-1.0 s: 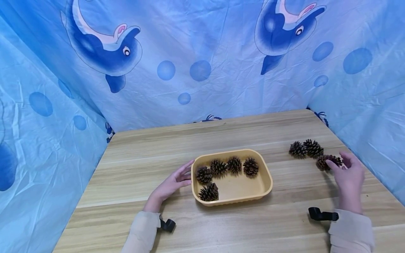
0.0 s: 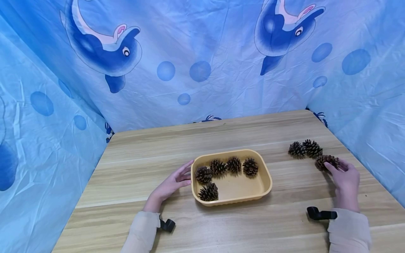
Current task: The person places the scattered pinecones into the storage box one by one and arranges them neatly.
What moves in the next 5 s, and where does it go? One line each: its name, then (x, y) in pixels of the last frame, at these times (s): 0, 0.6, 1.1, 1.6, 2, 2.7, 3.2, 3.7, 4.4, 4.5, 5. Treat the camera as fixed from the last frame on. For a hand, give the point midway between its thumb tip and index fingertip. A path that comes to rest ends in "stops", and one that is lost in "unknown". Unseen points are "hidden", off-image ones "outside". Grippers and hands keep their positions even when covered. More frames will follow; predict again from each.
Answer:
large reddish-brown pinecone: (327, 163) (326, 163) (325, 159) (323, 156) (313, 153) (295, 152) (275, 155) (260, 160) (242, 170) (239, 172) (229, 178)
right hand: (332, 162) (329, 162) (329, 157) (326, 154) (316, 152) (299, 150) (278, 153) (261, 158) (240, 168) (237, 170) (225, 177)

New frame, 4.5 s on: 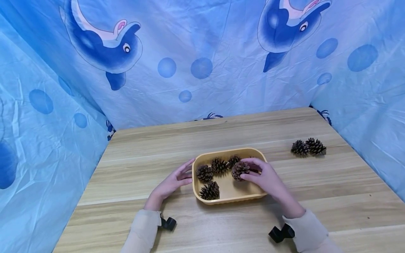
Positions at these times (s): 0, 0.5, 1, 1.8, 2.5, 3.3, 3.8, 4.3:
large reddish-brown pinecone: (241, 171) (231, 177) (227, 182) (228, 186) stops
right hand: (239, 169) (227, 176) (222, 180) (222, 185) (219, 185) (222, 185) (224, 183) (238, 171)

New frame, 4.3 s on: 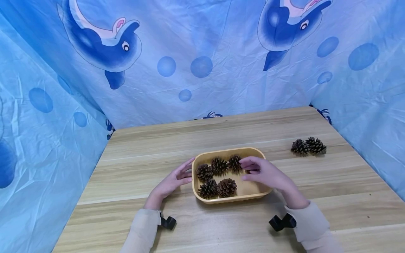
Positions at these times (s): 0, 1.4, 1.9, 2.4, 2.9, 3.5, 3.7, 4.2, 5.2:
dark grayish-brown pinecone: (300, 147) (300, 147) (300, 147) (301, 146) (301, 146) (300, 147) (299, 147) (292, 146) (270, 159)
right hand: (238, 171) (285, 144) (296, 138) (299, 140) (300, 143) (297, 145) (297, 146) (290, 144) (268, 159)

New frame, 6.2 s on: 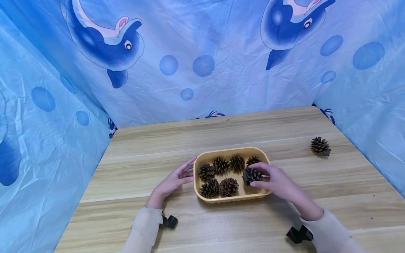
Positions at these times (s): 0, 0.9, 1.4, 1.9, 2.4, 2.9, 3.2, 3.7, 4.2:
dark grayish-brown pinecone: (252, 176) (246, 179) (246, 181) (246, 184) stops
right hand: (247, 176) (240, 180) (241, 182) (240, 184) (243, 180) (246, 177) (265, 164) (296, 151) (313, 146)

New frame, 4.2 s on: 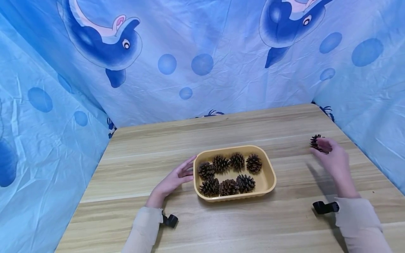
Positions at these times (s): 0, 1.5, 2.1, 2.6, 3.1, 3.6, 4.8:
spiky dark brown pinecone: (318, 143) (319, 143) (315, 141) (302, 143) (289, 145) (279, 150) (270, 158)
right hand: (313, 144) (323, 145) (319, 142) (306, 146) (294, 148) (285, 154) (272, 162)

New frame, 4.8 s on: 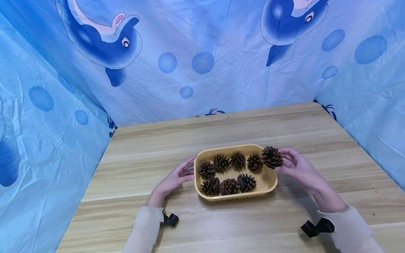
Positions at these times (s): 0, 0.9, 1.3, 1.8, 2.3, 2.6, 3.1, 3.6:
spiky dark brown pinecone: (271, 157) (265, 166) (266, 167) (264, 167) (264, 169) (264, 170) (263, 173) (263, 178)
right hand: (274, 161) (265, 168) (263, 169) (261, 169) (261, 170) (258, 172) (258, 176) (258, 179)

